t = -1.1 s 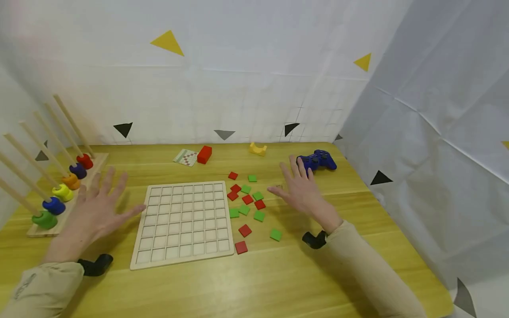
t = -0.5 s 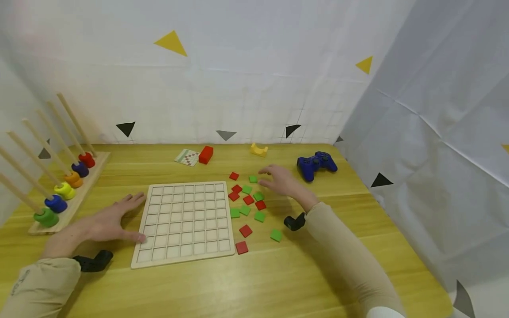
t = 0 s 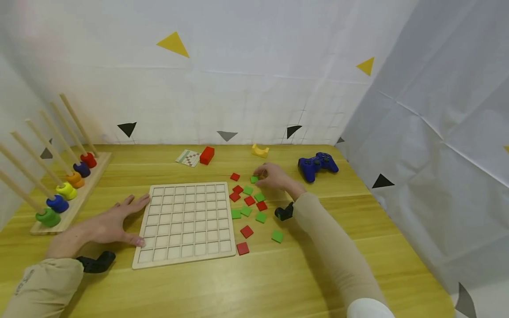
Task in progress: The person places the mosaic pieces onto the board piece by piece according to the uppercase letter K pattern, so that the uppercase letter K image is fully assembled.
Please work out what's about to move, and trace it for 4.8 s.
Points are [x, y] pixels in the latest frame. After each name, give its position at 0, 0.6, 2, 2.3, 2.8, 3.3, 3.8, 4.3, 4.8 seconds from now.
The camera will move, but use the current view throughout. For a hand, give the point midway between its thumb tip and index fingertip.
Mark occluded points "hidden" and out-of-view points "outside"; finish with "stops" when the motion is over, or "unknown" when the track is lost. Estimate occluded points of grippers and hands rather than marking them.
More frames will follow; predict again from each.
green square mosaic tile: [254, 179] [255, 179] [182, 185] [174, 189] stops
right hand: [259, 179] [261, 180] [189, 186] [181, 189] [178, 191] [177, 191] [176, 189] [204, 182] [243, 183]

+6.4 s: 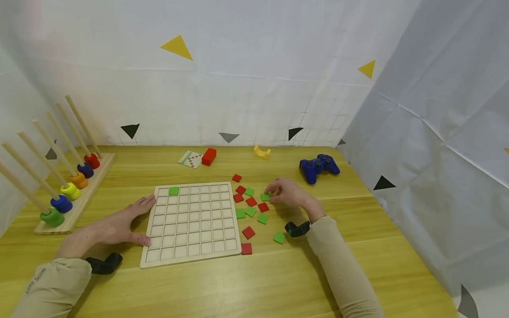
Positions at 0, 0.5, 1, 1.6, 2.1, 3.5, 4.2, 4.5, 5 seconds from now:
green square mosaic tile: [265, 197] [266, 196] [266, 197] [265, 196] [238, 188] [173, 200] stops
right hand: [272, 198] [273, 198] [273, 197] [272, 197] [247, 190] [181, 200] [179, 201] [179, 201] [184, 195]

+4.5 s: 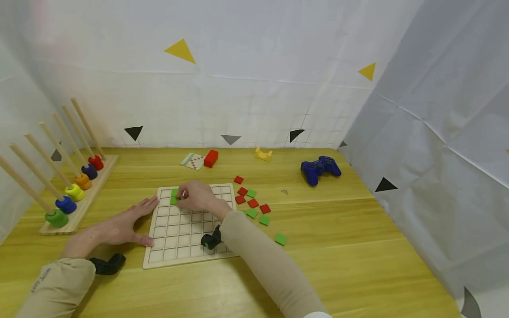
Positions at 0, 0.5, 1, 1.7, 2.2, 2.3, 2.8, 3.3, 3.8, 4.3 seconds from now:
right hand: [181, 202] [186, 197] [216, 189] [246, 186] [256, 190] [257, 191] [262, 191] stops

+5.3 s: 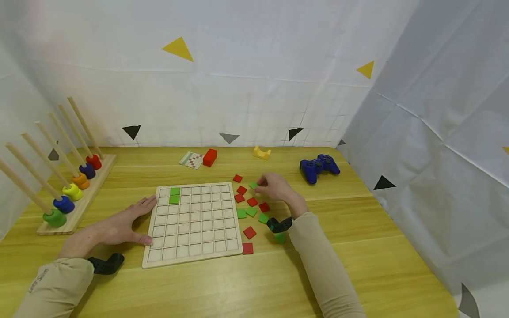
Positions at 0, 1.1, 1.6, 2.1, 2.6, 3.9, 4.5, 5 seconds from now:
green square mosaic tile: [254, 186] [203, 190] [182, 200] [175, 208] stops
right hand: [261, 188] [211, 192] [191, 202] [183, 209] [182, 210] [181, 209] [187, 203] [224, 199]

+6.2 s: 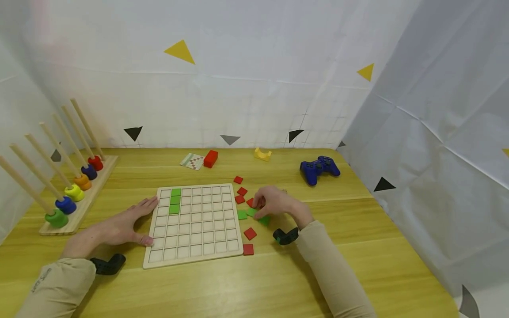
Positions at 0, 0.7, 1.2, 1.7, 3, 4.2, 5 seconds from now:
green square mosaic tile: [251, 212] [252, 209] [252, 208] [249, 205] [177, 215] [172, 220] [172, 219]
right hand: [259, 213] [259, 210] [259, 209] [256, 207] [185, 216] [180, 221] [180, 220]

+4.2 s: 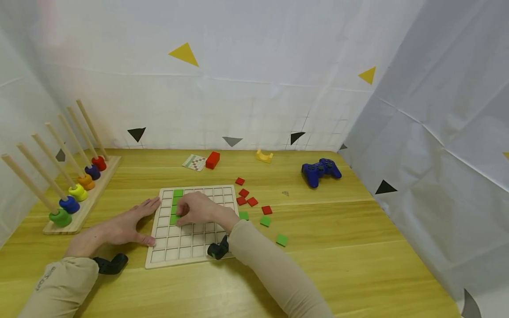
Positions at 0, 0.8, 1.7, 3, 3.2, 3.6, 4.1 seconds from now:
green square mosaic tile: [282, 240] [282, 240] [282, 240] [281, 218] stops
right hand: [183, 221] [182, 221] [232, 209] [286, 216] stops

